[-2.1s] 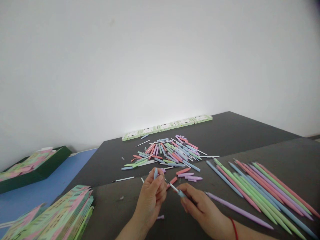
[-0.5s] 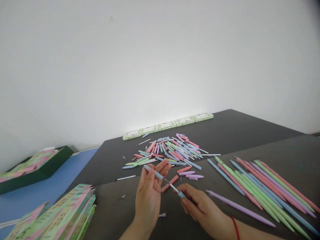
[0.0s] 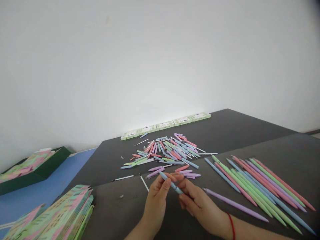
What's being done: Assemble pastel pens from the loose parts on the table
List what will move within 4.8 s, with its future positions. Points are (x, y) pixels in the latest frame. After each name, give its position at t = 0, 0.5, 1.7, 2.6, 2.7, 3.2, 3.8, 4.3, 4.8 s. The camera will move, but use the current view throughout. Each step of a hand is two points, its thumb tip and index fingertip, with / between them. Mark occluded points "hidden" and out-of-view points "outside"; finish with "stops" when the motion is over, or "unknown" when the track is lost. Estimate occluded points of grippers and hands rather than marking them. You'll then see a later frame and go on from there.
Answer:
blue pen barrel with white refill: (181, 193) (191, 200) (185, 187) (185, 190) (184, 190) (184, 193) stops
blue pen grip section: (167, 179) (169, 182) (157, 179) (159, 181) (159, 181) (165, 182) (165, 180) (170, 186) (171, 186)
left hand: (171, 179)/(175, 181) (177, 185)/(180, 186) (165, 183)/(168, 179) (167, 187)/(170, 183) (167, 186)/(170, 182) (172, 188)/(171, 185) (170, 184)/(172, 182) (175, 189)/(177, 190) (176, 188)/(177, 190)
right hand: (179, 196)/(178, 199) (178, 189)/(176, 197) (180, 192)/(185, 199) (181, 197)/(175, 192) (182, 197)/(175, 191) (182, 198)/(172, 188) (183, 198)/(172, 188) (182, 197)/(177, 198) (180, 195)/(175, 197)

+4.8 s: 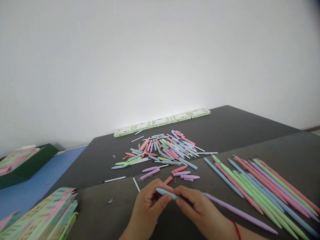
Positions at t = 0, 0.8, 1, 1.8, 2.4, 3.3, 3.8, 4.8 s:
blue pen grip section: (166, 193) (165, 194) (166, 194) (158, 187) (141, 171) (157, 186) stops
blue pen grip section: (118, 167) (118, 167) (118, 167) (118, 167) (118, 167) (119, 165) (139, 181) (121, 213)
left hand: (171, 195)/(173, 196) (171, 192)/(170, 199) (170, 191)/(168, 201) (162, 180)/(157, 193) (141, 167)/(144, 172) (118, 170)/(121, 166) (140, 181)/(140, 181) (121, 203)/(121, 207)
right hand: (176, 203)/(170, 205) (176, 204)/(176, 210) (176, 204)/(176, 211) (176, 202)/(177, 212) (178, 197)/(177, 207) (175, 199)/(175, 207) (176, 200)/(175, 209) (176, 204)/(175, 212)

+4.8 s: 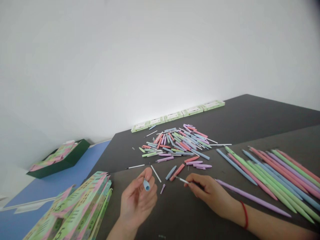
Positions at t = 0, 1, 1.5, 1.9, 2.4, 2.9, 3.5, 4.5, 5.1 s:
blue pen barrel with white refill: (194, 185) (193, 186) (189, 188) (188, 191) (190, 193) (188, 183) (189, 181) (188, 191) (189, 189)
blue pen grip section: (146, 185) (162, 176) (172, 184) (175, 188) (174, 185) (162, 176) (161, 177) (169, 185) (169, 180)
left hand: (146, 179)/(146, 182) (160, 171)/(159, 176) (175, 181)/(173, 185) (181, 189)/(177, 190) (184, 192)/(185, 189) (171, 179)/(171, 176) (170, 180)/(171, 178) (180, 189)/(181, 187) (176, 182)/(177, 182)
right hand: (188, 185)/(188, 191) (188, 187)/(186, 191) (188, 190)/(180, 178) (186, 194)/(178, 179) (186, 199)/(177, 182) (190, 192)/(191, 186) (187, 184)/(190, 185) (186, 189)/(188, 196) (187, 189)/(187, 195)

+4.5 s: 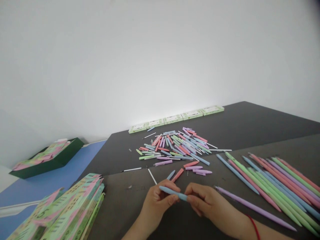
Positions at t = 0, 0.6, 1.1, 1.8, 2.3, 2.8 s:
blue pen barrel with white refill: (188, 199) (189, 196) (191, 199) (191, 197) (192, 192) (192, 188)
blue pen grip section: (169, 191) (169, 186) (174, 192) (170, 183) (150, 166) (155, 172)
left hand: (180, 197)/(181, 194) (176, 188)/(176, 188) (183, 193)/(178, 198) (172, 178)/(170, 188) (153, 162)/(153, 167) (156, 167)/(154, 168)
right hand: (186, 196)/(188, 204) (187, 197)/(187, 203) (191, 203)/(184, 204) (189, 199)/(191, 203) (186, 191)/(189, 199) (188, 186)/(187, 192)

